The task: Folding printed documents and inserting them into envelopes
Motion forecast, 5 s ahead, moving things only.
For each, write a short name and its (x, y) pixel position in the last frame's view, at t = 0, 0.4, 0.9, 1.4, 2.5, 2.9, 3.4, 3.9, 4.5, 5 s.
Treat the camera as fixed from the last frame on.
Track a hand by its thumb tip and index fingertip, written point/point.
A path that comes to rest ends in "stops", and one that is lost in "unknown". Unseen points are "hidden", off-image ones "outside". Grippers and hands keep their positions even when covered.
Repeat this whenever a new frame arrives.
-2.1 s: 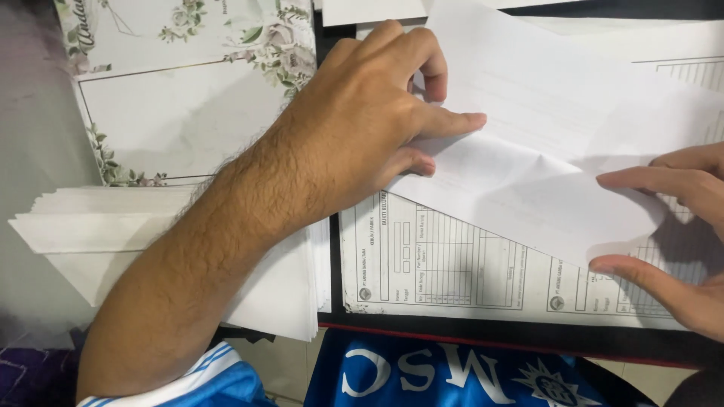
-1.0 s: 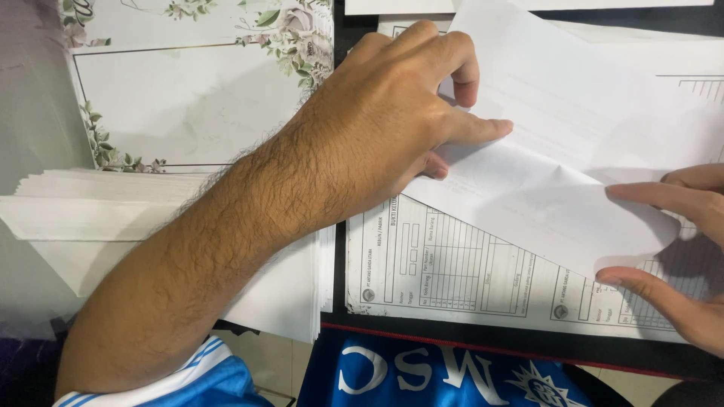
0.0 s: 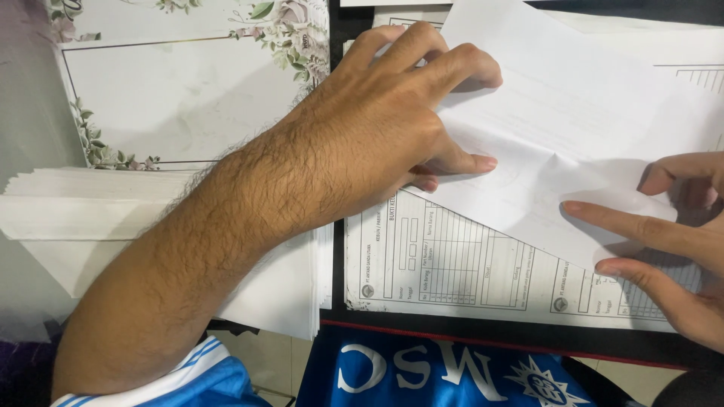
white printed document sheet: (560, 147) (559, 148) (559, 148) (564, 147) (552, 137) (548, 134) (542, 137) (550, 137) (544, 120) (546, 129)
left hand: (472, 189)/(492, 173) (468, 180)/(493, 172) (450, 179)/(494, 168) (430, 180)/(486, 167) (434, 177)/(489, 160) (437, 177)/(468, 142) (415, 182)/(417, 124) (412, 179)/(413, 99) (389, 175)/(406, 101) (388, 179)/(409, 104)
right hand: (608, 262)/(584, 200) (606, 261)/(583, 197) (607, 262)/(583, 197) (603, 261)/(573, 188) (612, 274)/(619, 184) (607, 267)/(646, 208) (595, 256)/(638, 186) (639, 234)/(506, 113) (623, 180)/(469, 97) (609, 272)/(595, 156)

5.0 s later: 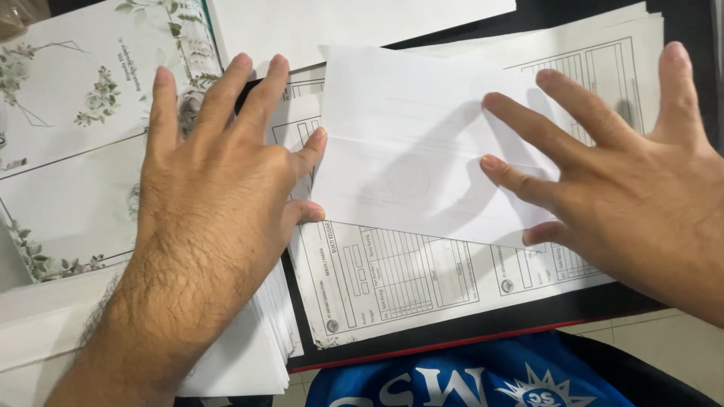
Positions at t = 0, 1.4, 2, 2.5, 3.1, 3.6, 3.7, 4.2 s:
white printed document sheet: (436, 147) (439, 153) (445, 150) (446, 149) (530, 194) (461, 198) (453, 206) (443, 233)
left hand: (317, 224)/(317, 155) (315, 222)/(317, 158) (316, 222)/(319, 148) (377, 243)/(404, 157) (406, 191)/(419, 144) (380, 158)/(389, 117) (379, 160)/(391, 125) (373, 164)/(389, 152)
right hand: (535, 253)/(484, 158) (416, 221)/(398, 139) (548, 234)/(553, 149) (543, 236)/(548, 150) (626, 210)/(619, 182) (619, 237)/(585, 189) (597, 243)/(573, 202) (538, 279)/(524, 258)

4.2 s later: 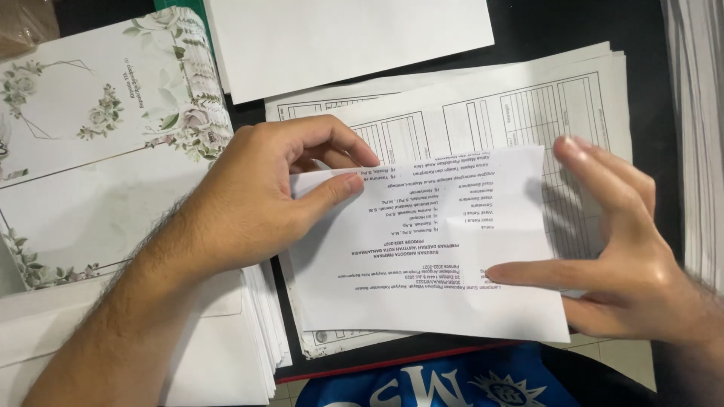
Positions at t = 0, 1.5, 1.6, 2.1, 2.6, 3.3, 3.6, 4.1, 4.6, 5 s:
white printed document sheet: (424, 246) (444, 219) (448, 216) (439, 211) (432, 211) (435, 217) (436, 220) (430, 226) (424, 234) (446, 227)
left hand: (359, 182)/(374, 171) (393, 287)/(418, 192) (385, 264)/(412, 200) (371, 206)/(411, 174) (358, 203)/(401, 175) (358, 204)/(404, 181) (359, 205)/(407, 185) (358, 212)/(408, 190) (349, 221)/(404, 203) (364, 222)/(387, 191)
right hand: (513, 291)/(499, 271) (509, 206)/(518, 194) (509, 203)/(521, 193) (527, 194)/(533, 172) (530, 192)/(532, 174) (531, 193)/(538, 178) (535, 193)/(541, 180) (528, 204)/(534, 181) (524, 211)/(524, 195) (557, 203)/(554, 184)

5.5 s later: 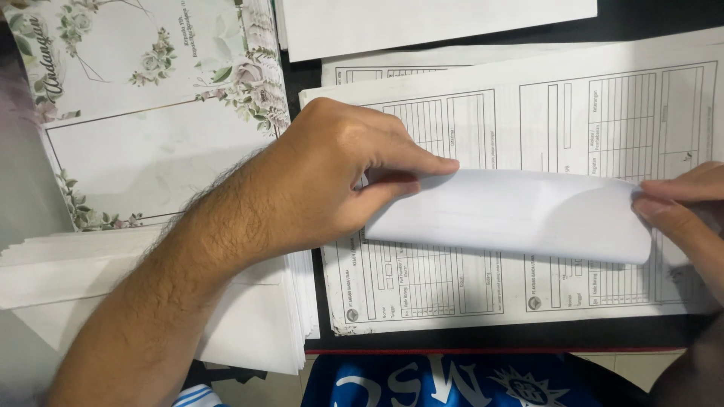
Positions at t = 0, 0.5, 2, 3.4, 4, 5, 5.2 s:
white printed document sheet: (509, 213) (495, 209) (491, 193) (493, 191) (493, 191) (494, 198) (493, 199)
left hand: (417, 190)/(453, 163) (411, 187)/(444, 164) (410, 187)/(419, 171) (393, 151)/(456, 137) (387, 147)/(455, 132) (409, 160)/(443, 135) (411, 167)/(442, 141)
right hand: (643, 205)/(636, 182) (628, 204)/(588, 182) (599, 198)/(554, 185) (588, 198)/(602, 178) (591, 195)/(608, 178) (604, 186)/(609, 170) (605, 183)/(610, 169)

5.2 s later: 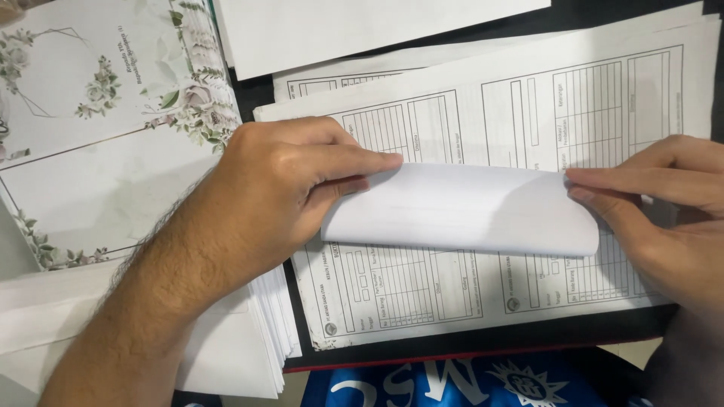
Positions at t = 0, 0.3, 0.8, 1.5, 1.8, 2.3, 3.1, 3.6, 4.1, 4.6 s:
white printed document sheet: (458, 208) (459, 205) (456, 199) (450, 196) (444, 193) (449, 193) (436, 201) (400, 201) (407, 196) (433, 198)
left hand: (367, 185)/(395, 158) (375, 187)/(397, 161) (370, 169)/(388, 156) (392, 186)/(365, 165) (338, 222)/(379, 161) (308, 224)/(382, 166) (380, 193)/(339, 201) (362, 203)/(316, 226) (327, 221)/(362, 198) (320, 227)/(374, 188)
right hand: (575, 180)/(578, 166) (573, 178)/(569, 170) (566, 171)/(561, 166) (568, 190)/(519, 178) (508, 230)/(513, 178) (474, 235)/(506, 174) (385, 236)/(526, 279) (338, 244)/(498, 264) (359, 229)/(501, 227) (420, 229)/(541, 233)

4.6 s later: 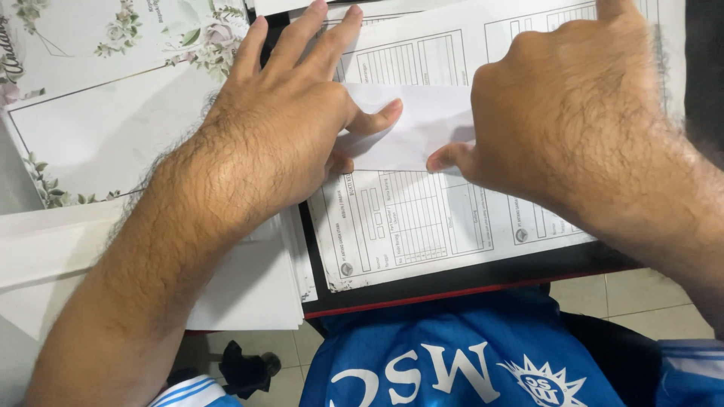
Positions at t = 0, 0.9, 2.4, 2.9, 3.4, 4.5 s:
white printed document sheet: (447, 128) (459, 128) (464, 126) (454, 127) (458, 128) (467, 132)
left hand: (337, 166)/(388, 126) (345, 165)/(393, 135) (345, 172)/(333, 123) (346, 172)/(348, 105) (345, 176)/(352, 110) (285, 266)/(232, 264)
right hand: (434, 160)/(550, 151) (529, 146)/(581, 129) (351, 151)/(333, 69) (423, 154)/(405, 78) (553, 156)/(555, 76) (563, 164)/(567, 78)

